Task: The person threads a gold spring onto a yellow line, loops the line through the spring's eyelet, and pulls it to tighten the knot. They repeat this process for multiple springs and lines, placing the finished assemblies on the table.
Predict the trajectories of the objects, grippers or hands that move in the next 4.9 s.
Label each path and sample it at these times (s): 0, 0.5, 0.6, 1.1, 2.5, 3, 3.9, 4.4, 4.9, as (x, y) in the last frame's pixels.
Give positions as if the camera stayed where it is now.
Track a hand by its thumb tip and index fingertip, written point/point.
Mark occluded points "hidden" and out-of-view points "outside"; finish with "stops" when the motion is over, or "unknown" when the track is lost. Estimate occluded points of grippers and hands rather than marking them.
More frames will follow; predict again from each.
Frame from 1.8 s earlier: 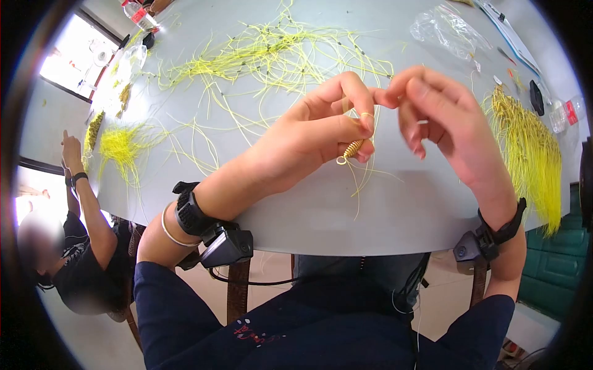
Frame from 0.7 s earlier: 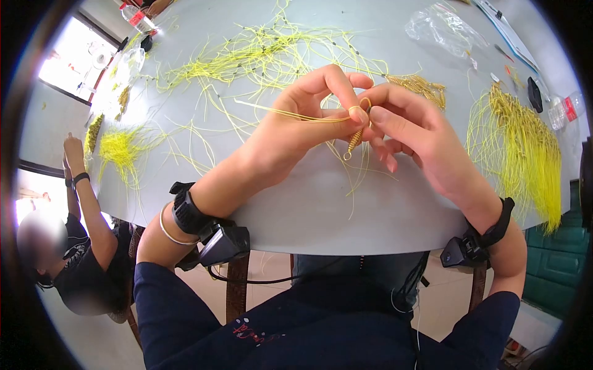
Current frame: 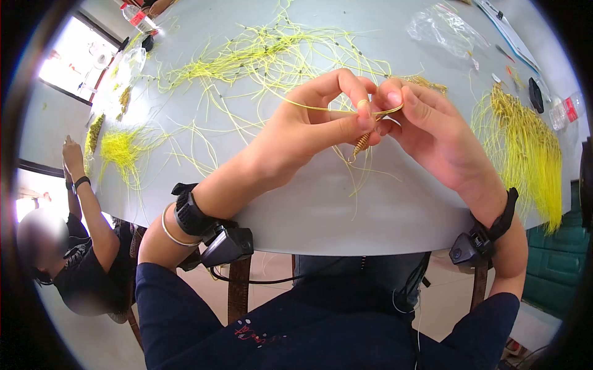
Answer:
gold spring: (362, 142) (356, 135) (360, 145) (360, 213) (374, 111) (378, 109) (381, 117) (377, 108) (426, 69)
yellow line with black bead: (371, 113) (402, 97) (418, 97) (414, 156) (393, 110) (389, 106) (365, 138) (363, 135) (384, 92)
left hand: (372, 121)/(363, 115) (367, 116)/(354, 107) (373, 122)/(362, 113) (391, 201)/(405, 171) (371, 120)/(380, 122) (371, 110)/(363, 114) (370, 108)/(368, 108) (367, 106)/(362, 105) (356, 105)/(351, 117)
right hand: (409, 92)/(385, 106) (453, 55)/(420, 38) (469, 47)/(444, 18) (463, 55)/(439, 16) (409, 106)/(400, 96) (402, 100)/(405, 99) (392, 107)/(394, 90) (396, 107)/(405, 104) (445, 67)/(441, 56)

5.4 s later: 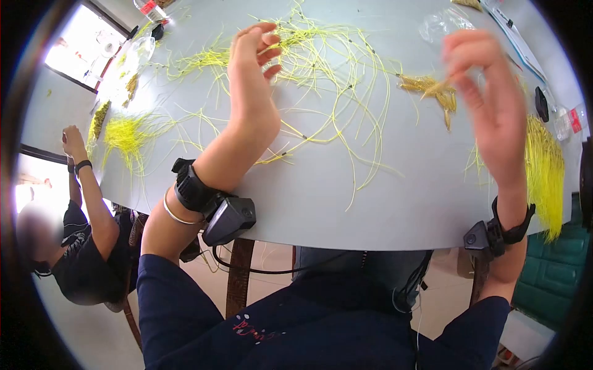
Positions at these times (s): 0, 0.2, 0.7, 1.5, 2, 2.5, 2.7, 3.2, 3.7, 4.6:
gold spring: (435, 89) (386, 143) (384, 105) (366, 77) (375, 95) (380, 101) (380, 101) (378, 104) (374, 119) (372, 150)
yellow line with black bead: (385, 102) (369, 139) (372, 122) (368, 118) (373, 120) (375, 124) (376, 124) (374, 133) (369, 130) (367, 166)
left hand: (261, 28)/(277, 27) (335, 52)/(350, 70) (382, 117)/(377, 112) (365, 81)/(371, 82) (373, 97)/(376, 85) (377, 102)/(375, 86) (376, 103)/(374, 87) (375, 110)/(365, 96) (365, 93)/(355, 89) (359, 149)/(366, 142)
right hand: (457, 79)/(456, 75) (408, 120)/(418, 120) (419, 73)/(414, 67) (423, 74)/(409, 59) (408, 85)/(393, 76) (407, 89)/(390, 79) (409, 86)/(392, 78) (390, 102)/(379, 85) (398, 110)/(379, 80) (402, 101)/(386, 85)

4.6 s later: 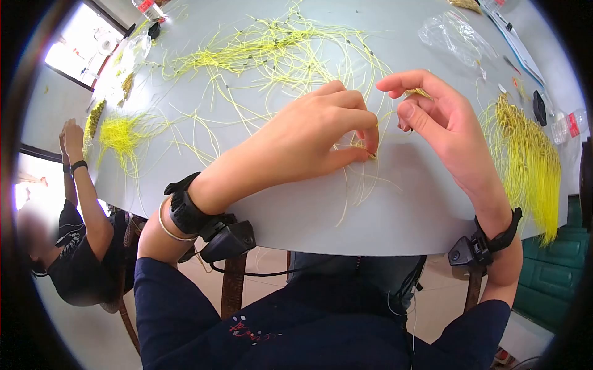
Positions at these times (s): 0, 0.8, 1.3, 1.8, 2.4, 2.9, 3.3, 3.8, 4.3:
gold spring: (369, 154) (374, 94) (373, 92) (377, 100) (379, 104) (382, 108) (374, 103) (372, 124) (393, 128)
yellow line with black bead: (363, 171) (381, 119) (380, 124) (379, 130) (373, 132) (367, 134) (356, 121) (364, 139) (369, 128)
left hand: (356, 153)/(363, 147) (368, 101)/(373, 88) (371, 97)/(369, 78) (373, 96)/(374, 91) unknown
right hand: (401, 106)/(385, 89) (424, 84)/(412, 62) (420, 88)/(409, 66) (423, 88)/(409, 67) (420, 88)/(403, 73) (396, 104)/(382, 90) (392, 107)/(386, 95) (384, 120)/(378, 96) (397, 117)/(391, 112)

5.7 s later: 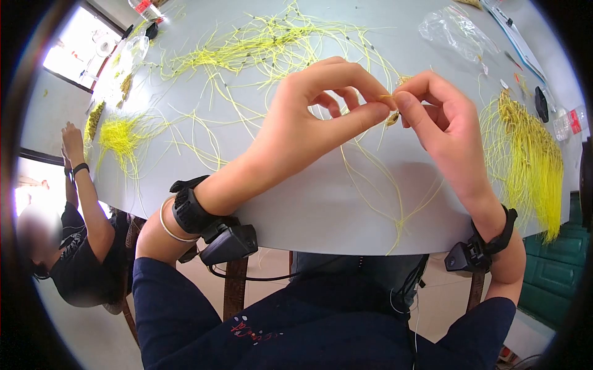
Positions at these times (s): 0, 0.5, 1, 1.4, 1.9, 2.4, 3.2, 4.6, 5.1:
gold spring: (392, 119) (392, 107) (378, 130) (368, 146) (365, 143) (367, 162) (362, 149) hidden (345, 137)
yellow line with black bead: (385, 96) (397, 82) (400, 97) (394, 109) (383, 121) (372, 122) (363, 106) (418, 166) (434, 127)
left hand: (378, 115)/(374, 108) (394, 116)/(395, 59) (383, 123)/(393, 85) (394, 129)/(394, 113) (382, 125)/(380, 123) (387, 129)/(375, 125) (384, 134)/(377, 134) (412, 179)/(404, 176) (403, 143)/(363, 161)
right hand: (402, 98)/(401, 103) (411, 97)/(402, 83) (418, 101)/(422, 73) (412, 105)/(418, 87) (428, 85)/(411, 83) (431, 135)/(416, 145) (451, 62)/(416, 58) (473, 74)/(459, 82) (517, 71)/(498, 66)

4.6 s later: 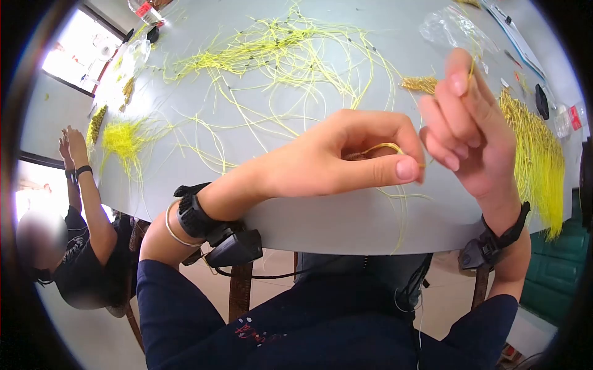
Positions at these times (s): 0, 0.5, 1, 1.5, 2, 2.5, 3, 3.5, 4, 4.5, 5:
gold spring: hidden (350, 138) (396, 116) (396, 117) (381, 81) (391, 122) (468, 50) (512, 84) (533, 106) hidden hidden
yellow line with black bead: (422, 165) (437, 127) (414, 108) (411, 112) (370, 131) (401, 114) (422, 79) (503, 129) (536, 162) hidden hidden
left hand: (416, 178)/(408, 175) (407, 142)/(368, 161) (393, 130)/(402, 127) (394, 130)/(397, 120) (384, 91)/(383, 81) (399, 136)/(394, 120) (387, 117)/(371, 139) (379, 107)/(376, 121) (379, 95)/(383, 100) unknown
right hand: (473, 74)/(460, 82) (516, 70)/(498, 65) (443, 87)/(431, 76) (426, 113)/(428, 109) (464, 68)/(436, 67) (407, 116)/(411, 109) (490, 59)/(486, 45) (573, 219)/(573, 211) (540, 107)/(538, 102) unknown

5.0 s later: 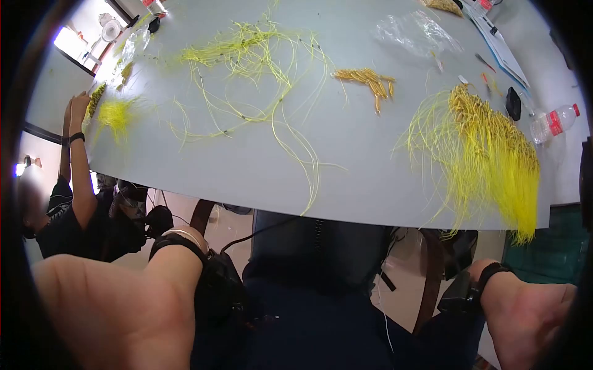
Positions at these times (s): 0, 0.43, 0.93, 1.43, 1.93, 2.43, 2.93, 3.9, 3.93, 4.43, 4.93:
gold spring: hidden hidden hidden hidden hidden hidden (288, 61) (284, 57) (286, 58) (290, 66) (294, 76)

